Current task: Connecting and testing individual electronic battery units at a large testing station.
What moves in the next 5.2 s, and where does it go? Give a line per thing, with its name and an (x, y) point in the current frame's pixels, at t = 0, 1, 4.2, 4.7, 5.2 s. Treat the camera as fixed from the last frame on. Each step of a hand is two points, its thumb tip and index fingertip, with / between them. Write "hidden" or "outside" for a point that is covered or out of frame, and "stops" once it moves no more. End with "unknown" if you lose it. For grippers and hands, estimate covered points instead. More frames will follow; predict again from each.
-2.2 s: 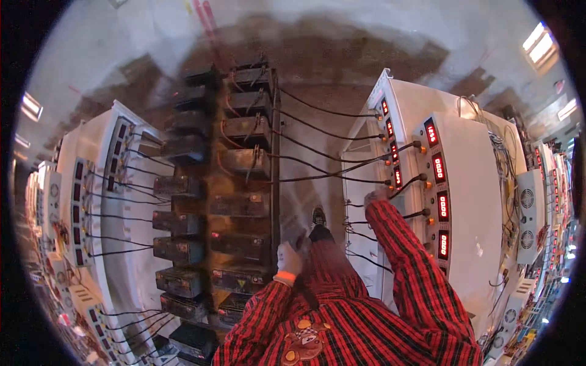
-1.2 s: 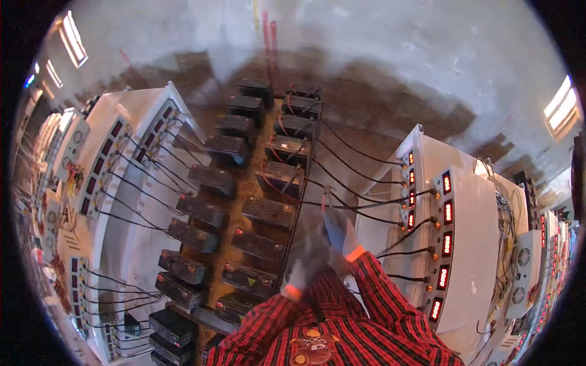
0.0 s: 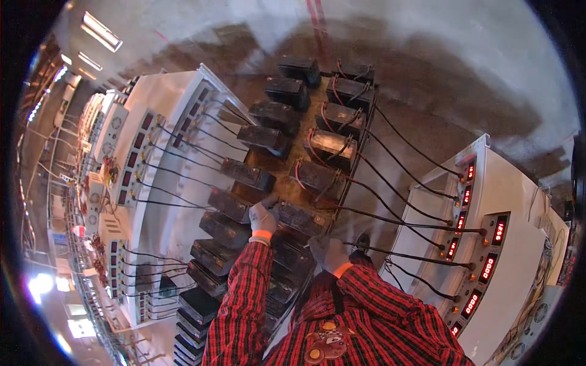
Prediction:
black test cable with clips: hidden hidden (400, 306) (389, 313) (372, 323)

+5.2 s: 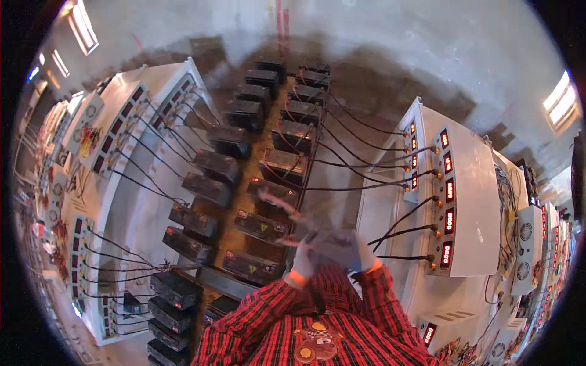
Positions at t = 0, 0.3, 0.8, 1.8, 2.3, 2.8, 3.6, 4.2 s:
black test cable with clips: (378, 247) (371, 243) (364, 215) (355, 209) (351, 214) stops
black test cable with clips: (389, 236) (389, 236) (389, 236) (389, 236) (389, 236) (389, 236) (389, 236) (372, 252)

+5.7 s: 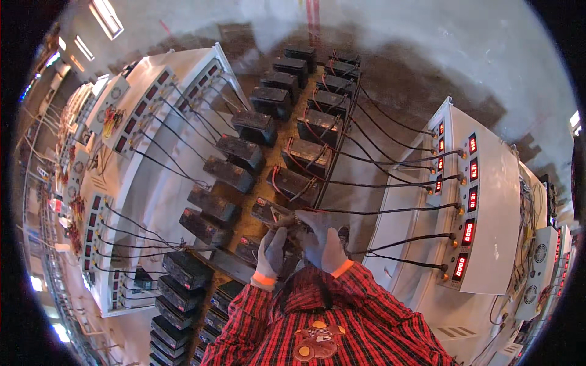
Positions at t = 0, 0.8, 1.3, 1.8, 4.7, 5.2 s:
black test cable with clips: (371, 250) (360, 229) (355, 225) (361, 220) (360, 238) (360, 238)
black test cable with clips: (403, 261) (403, 261) (403, 261) (403, 261) (374, 268) hidden
left hand: (280, 229)/(291, 223) (233, 203)/(236, 205) (251, 209)/(249, 203) (258, 209)/(255, 202) (328, 269)/(327, 260) unknown
right hand: (301, 228)/(300, 213) (308, 237)/(304, 234) (302, 241)/(300, 244) (304, 236)/(302, 238) (361, 262)/(366, 258) unknown

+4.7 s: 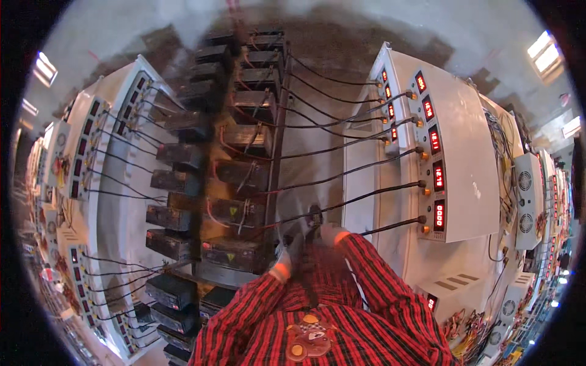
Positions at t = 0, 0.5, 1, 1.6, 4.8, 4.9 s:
black test cable with clips: (366, 233) hidden hidden (329, 255) (372, 260) (372, 260)

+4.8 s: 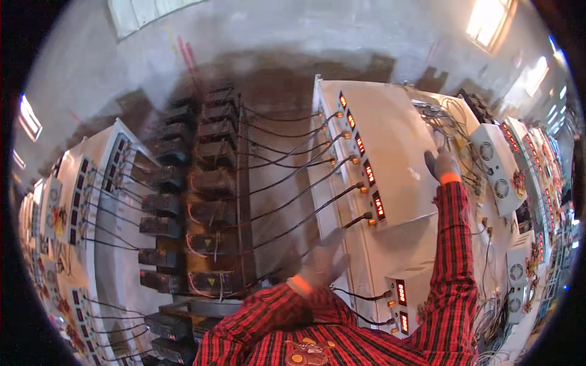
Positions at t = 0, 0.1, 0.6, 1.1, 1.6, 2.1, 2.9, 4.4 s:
white five-display battery tester: (392, 151) (392, 151) (402, 161) (401, 167) (390, 162) stops

